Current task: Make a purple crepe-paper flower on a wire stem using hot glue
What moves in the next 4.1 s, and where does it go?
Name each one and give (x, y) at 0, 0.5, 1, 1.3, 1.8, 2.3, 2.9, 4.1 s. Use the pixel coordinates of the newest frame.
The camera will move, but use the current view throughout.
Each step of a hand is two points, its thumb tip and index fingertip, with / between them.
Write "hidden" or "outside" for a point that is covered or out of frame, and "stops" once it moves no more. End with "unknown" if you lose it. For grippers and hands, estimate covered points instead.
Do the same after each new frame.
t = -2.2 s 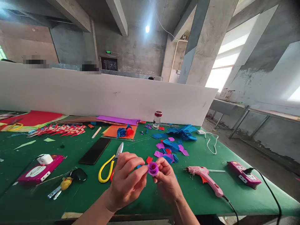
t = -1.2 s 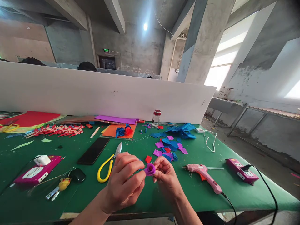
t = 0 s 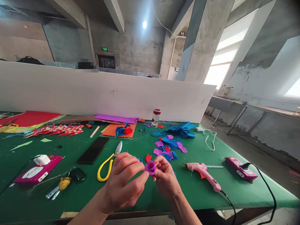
purple crepe-paper flower on wire stem: (150, 167) (154, 170) (154, 166) (151, 153) (147, 154) (146, 154) (146, 153) (144, 151)
pink hot glue gun: (201, 171) (201, 171) (201, 171) (201, 171) (201, 171) (201, 171) (203, 168) (175, 147)
left hand: (140, 176)/(148, 176) (146, 173)/(150, 172) (143, 170)/(149, 166) (150, 161)/(150, 162) (151, 161)/(151, 158) (151, 161)/(149, 159) (151, 160)/(151, 161) (147, 158)/(147, 157)
right hand: (154, 171)/(156, 165) (151, 178)/(151, 170) (152, 173)/(150, 167) (153, 162)/(154, 158) (152, 161)/(156, 156) (151, 163)/(154, 157) (208, 167)/(209, 168) (176, 157)/(173, 154)

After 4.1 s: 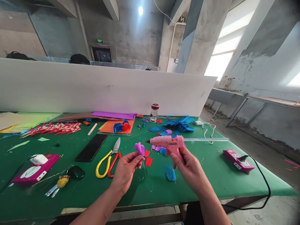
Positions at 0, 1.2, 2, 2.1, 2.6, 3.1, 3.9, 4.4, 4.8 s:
pink hot glue gun: (172, 144) (162, 154) (162, 154) stops
right hand: (172, 153)/(169, 150) (166, 167)/(162, 161) (169, 167)/(164, 162) (169, 167)/(163, 161) (168, 165)/(165, 156) (167, 166)/(164, 154) (168, 166)/(164, 156) (168, 167)/(163, 158) (168, 167)/(164, 159)

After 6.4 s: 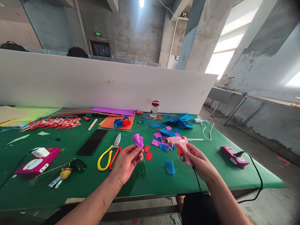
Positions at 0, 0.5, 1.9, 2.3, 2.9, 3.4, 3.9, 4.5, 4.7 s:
purple crepe-paper flower on wire stem: (138, 141) (138, 141) (140, 142) (141, 143) (143, 144) (142, 143) stops
pink hot glue gun: (180, 142) (191, 155) stops
right hand: (183, 148)/(180, 149) (194, 156)/(196, 157) (148, 150)/(143, 142) (147, 151)/(145, 146) (146, 149)/(147, 149) (149, 148)/(147, 146) (147, 149)/(144, 148) (147, 152)/(143, 148) (145, 156)/(142, 146)

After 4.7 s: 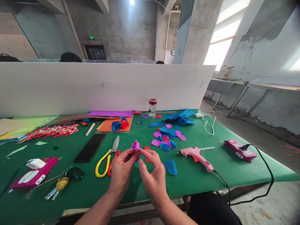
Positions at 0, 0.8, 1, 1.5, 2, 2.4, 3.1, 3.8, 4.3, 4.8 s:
purple crepe-paper flower on wire stem: (136, 146) (138, 148) (141, 149) (149, 147) (141, 144) (146, 147) (140, 152) (143, 153) (142, 161) (143, 157)
left hand: (141, 153)/(139, 147) (142, 154)/(139, 150) (145, 157)/(137, 151) (146, 158)/(148, 162) (144, 156)/(145, 157) (145, 159)/(147, 159) (133, 158)/(136, 156) (131, 160)/(138, 158) (133, 164)/(137, 165) (127, 162)/(132, 161)
right hand: (142, 160)/(138, 149) (143, 154)/(141, 151) (142, 156)/(141, 156) (146, 154)/(145, 157) (145, 153)/(143, 148) (144, 155)/(143, 156) (138, 161)/(138, 163) (145, 156)/(143, 156) (141, 164)/(138, 164) (144, 159)/(141, 160)

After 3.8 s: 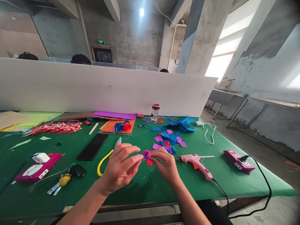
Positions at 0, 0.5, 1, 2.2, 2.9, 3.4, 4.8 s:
purple crepe-paper flower on wire stem: (147, 154) (147, 162) (148, 158) (145, 161) (144, 162) (149, 161) (148, 144)
left hand: (136, 161)/(143, 159) (138, 164)/(143, 165) (133, 162)/(139, 160) (137, 166)/(143, 166) (137, 166)/(143, 166) (136, 156)/(138, 161) (149, 157)/(150, 163)
right hand: (149, 158)/(146, 158) (146, 165)/(142, 164) (148, 160)/(145, 161) stops

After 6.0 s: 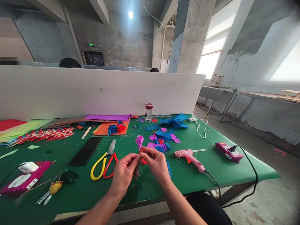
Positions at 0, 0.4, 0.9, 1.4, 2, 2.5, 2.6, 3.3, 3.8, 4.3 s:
purple crepe-paper flower on wire stem: (140, 142) (144, 144) (144, 147) (140, 147) (141, 147) (143, 151) (143, 151) (132, 144) (130, 146) (129, 148)
left hand: (142, 156)/(144, 158) (145, 159)/(147, 162) (144, 160)/(147, 162) (144, 160)/(146, 161) (145, 160)/(146, 161) (146, 162)/(147, 162) (146, 162)/(146, 163) (138, 155)/(137, 152) (136, 154)/(135, 153) (130, 153)/(131, 153)
right hand: (140, 153)/(140, 149) (140, 152)/(139, 152) (141, 155)/(143, 159) (139, 158)/(138, 156) (141, 156)/(140, 156) (142, 158)/(143, 162) (141, 159)/(142, 162) (136, 161)/(135, 164) (134, 165)/(134, 167) (141, 155)/(139, 152)

